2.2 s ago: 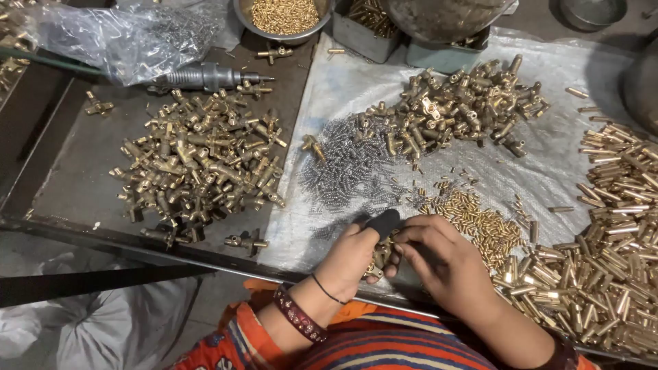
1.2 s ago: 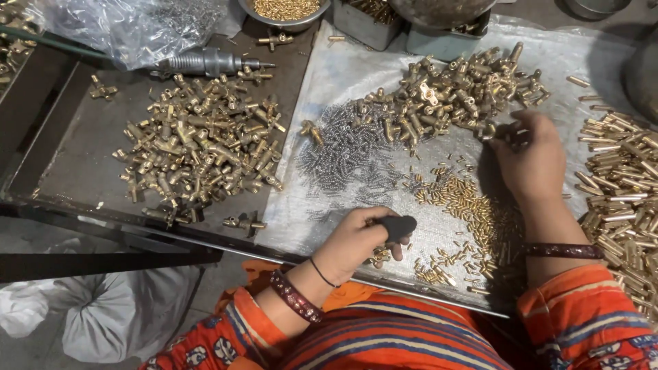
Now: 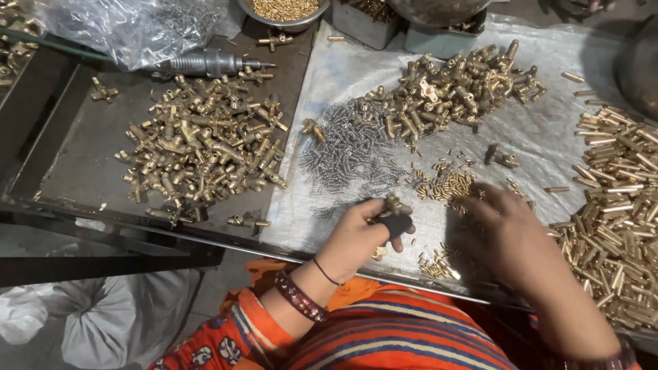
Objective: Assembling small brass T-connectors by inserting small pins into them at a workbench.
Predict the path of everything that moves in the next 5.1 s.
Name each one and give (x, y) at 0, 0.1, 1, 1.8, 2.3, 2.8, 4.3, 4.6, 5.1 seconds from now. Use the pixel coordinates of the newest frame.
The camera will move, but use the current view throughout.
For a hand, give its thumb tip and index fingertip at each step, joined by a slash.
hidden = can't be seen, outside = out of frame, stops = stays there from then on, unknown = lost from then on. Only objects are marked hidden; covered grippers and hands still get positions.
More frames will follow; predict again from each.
brass T-connector: (393, 207) (387, 211) (394, 237) (377, 220) (393, 239) (399, 239) hidden hidden hidden
handful of brass T-connectors: hidden hidden hidden hidden hidden hidden (191, 112) (173, 106) (386, 233)
left hand: (402, 221)/(411, 215) (405, 227)/(407, 219) (402, 250)/(410, 237) (396, 229)/(408, 223) (397, 254)/(415, 250) (393, 254)/(413, 242) (202, 133)/(188, 106) (178, 126)/(167, 103) (389, 240)/(403, 228)
right hand: (462, 236)/(463, 199) (457, 259)/(451, 223) (437, 277)/(435, 262) (458, 245)/(460, 227) (427, 195)/(419, 180) (403, 207)/(400, 196) (575, 214)/(579, 195) (586, 212)/(594, 195) (601, 202)/(605, 182)

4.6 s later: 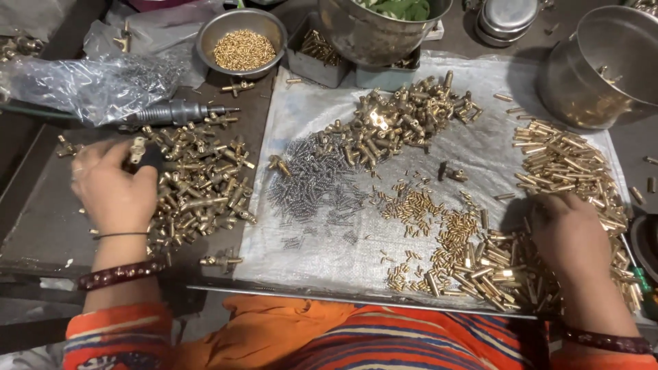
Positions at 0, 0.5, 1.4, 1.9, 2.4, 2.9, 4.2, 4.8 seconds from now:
handful of brass T-connectors: (138, 151) (355, 253) (360, 252) (359, 250) (366, 252) (364, 257) (345, 247) (350, 269)
left hand: (143, 170)/(132, 149) (359, 260)/(370, 247) (357, 271)/(375, 254) (361, 273)/(375, 251) (368, 271)/(378, 262) (376, 274)/(381, 265) (340, 223)/(355, 246) (358, 239)/(363, 260)
right hand: (532, 214)/(537, 198) (544, 204)/(545, 185) (525, 182)/(531, 174) (384, 259)/(379, 247) (385, 240)/(381, 233) (379, 254)/(376, 241) (360, 250)/(359, 239) (416, 199)/(417, 189)

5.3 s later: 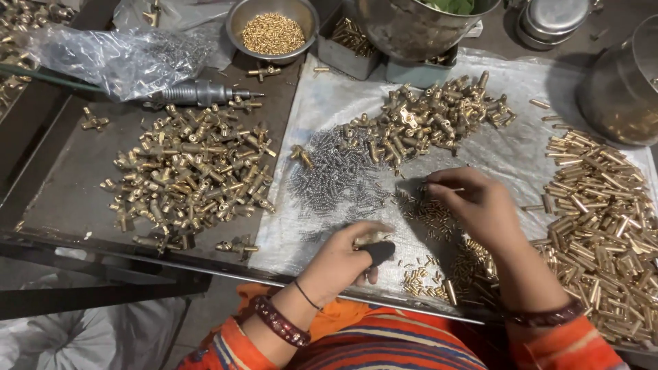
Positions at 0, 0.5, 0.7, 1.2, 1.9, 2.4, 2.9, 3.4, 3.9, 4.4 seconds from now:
handful of brass T-connectors: (367, 239) (367, 245) (374, 246) (371, 248) (380, 250) (369, 250) (377, 249) (380, 248) (374, 270) (360, 252)
left hand: (380, 253)/(390, 237) (376, 252)/(386, 240) (377, 262)/(384, 245) (383, 261)/(391, 253) (377, 269)/(389, 255) (380, 264)/(390, 256) (375, 269)/(396, 257) (380, 266)/(393, 253) (393, 267)/(398, 269) (364, 228)/(376, 254)
right hand: (434, 192)/(431, 175) (400, 209)/(402, 194) (419, 218)/(419, 207) (410, 257)/(394, 251) (413, 242)/(412, 223) (386, 265)/(376, 242) (508, 229)/(516, 219) (402, 241)/(392, 229) (405, 261)/(395, 241) (409, 271)/(400, 260)

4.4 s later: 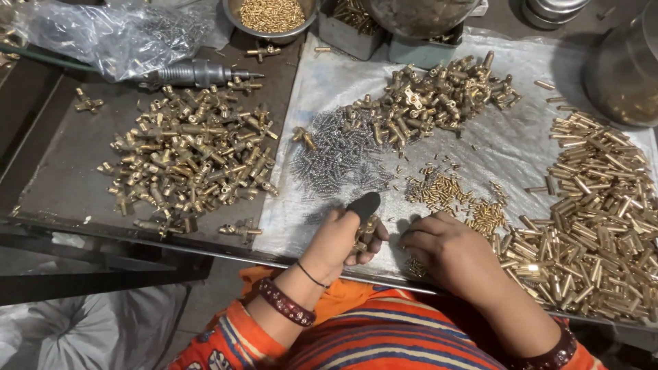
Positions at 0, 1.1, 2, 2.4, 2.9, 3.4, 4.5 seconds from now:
handful of brass T-connectors: (365, 234) (366, 243) (366, 231) (371, 227) (362, 247) (379, 226) (387, 235)
left hand: (370, 211)/(382, 236) (370, 213)/(381, 230) (381, 235)/(383, 213) (386, 240)/(390, 225) (373, 230)/(383, 218) (383, 240)/(388, 219) (384, 255)/(396, 242)
right hand: (415, 253)/(405, 242) (382, 236)/(385, 228) (419, 181)/(421, 167) (458, 171)/(457, 157) (447, 183)/(447, 169) (421, 217)/(417, 204) (414, 236)/(412, 223)

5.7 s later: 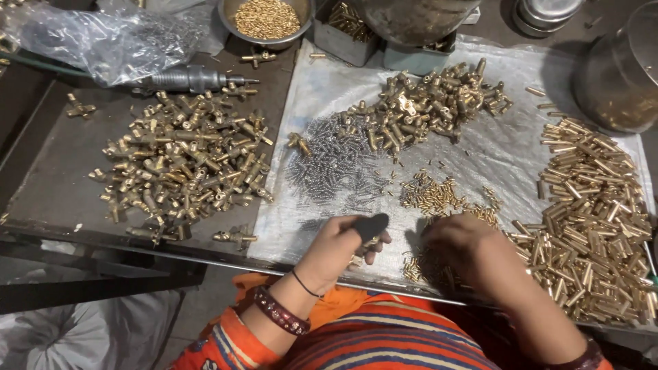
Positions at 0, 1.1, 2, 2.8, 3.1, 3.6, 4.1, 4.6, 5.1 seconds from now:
handful of brass T-connectors: (364, 250) (366, 252) (360, 224) (366, 234) (369, 241) (374, 225) (376, 240) (381, 248) (362, 256)
left hand: (379, 225)/(387, 240) (374, 220)/(385, 240) (374, 234)/(376, 205) (389, 244)/(391, 226) (391, 255)/(391, 233) (380, 240)/(393, 227) (387, 252)/(397, 239) (386, 265)/(404, 245) (380, 228)/(392, 239)
right hand: (444, 247)/(432, 237) (389, 245)/(392, 235) (400, 210)/(396, 194) (394, 232)/(395, 219) (394, 249)/(394, 238) (546, 193)/(554, 192) (447, 223)/(437, 207) (411, 244)/(404, 230) (444, 230)/(441, 218)

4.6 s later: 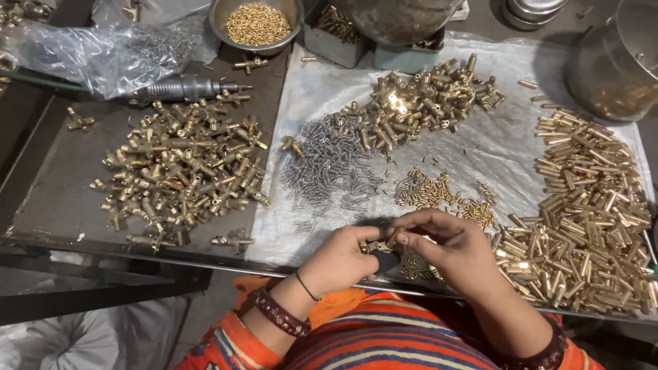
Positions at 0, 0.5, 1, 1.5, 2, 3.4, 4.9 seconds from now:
handful of brass T-connectors: (377, 246) (357, 254) (352, 243) (351, 251) (353, 251) (349, 252) (372, 235)
left hand: (382, 262)/(400, 242) (374, 225)/(387, 236) (356, 204)/(369, 226) (355, 213)/(367, 220) (357, 212)/(372, 217) (358, 215)/(373, 222) (383, 245)/(389, 240)
right hand: (405, 240)/(398, 226) (439, 225)/(436, 213) (414, 229)/(410, 218) (372, 234)/(373, 225) (376, 236)/(378, 226) (372, 240)/(378, 228) (549, 162)/(559, 162)

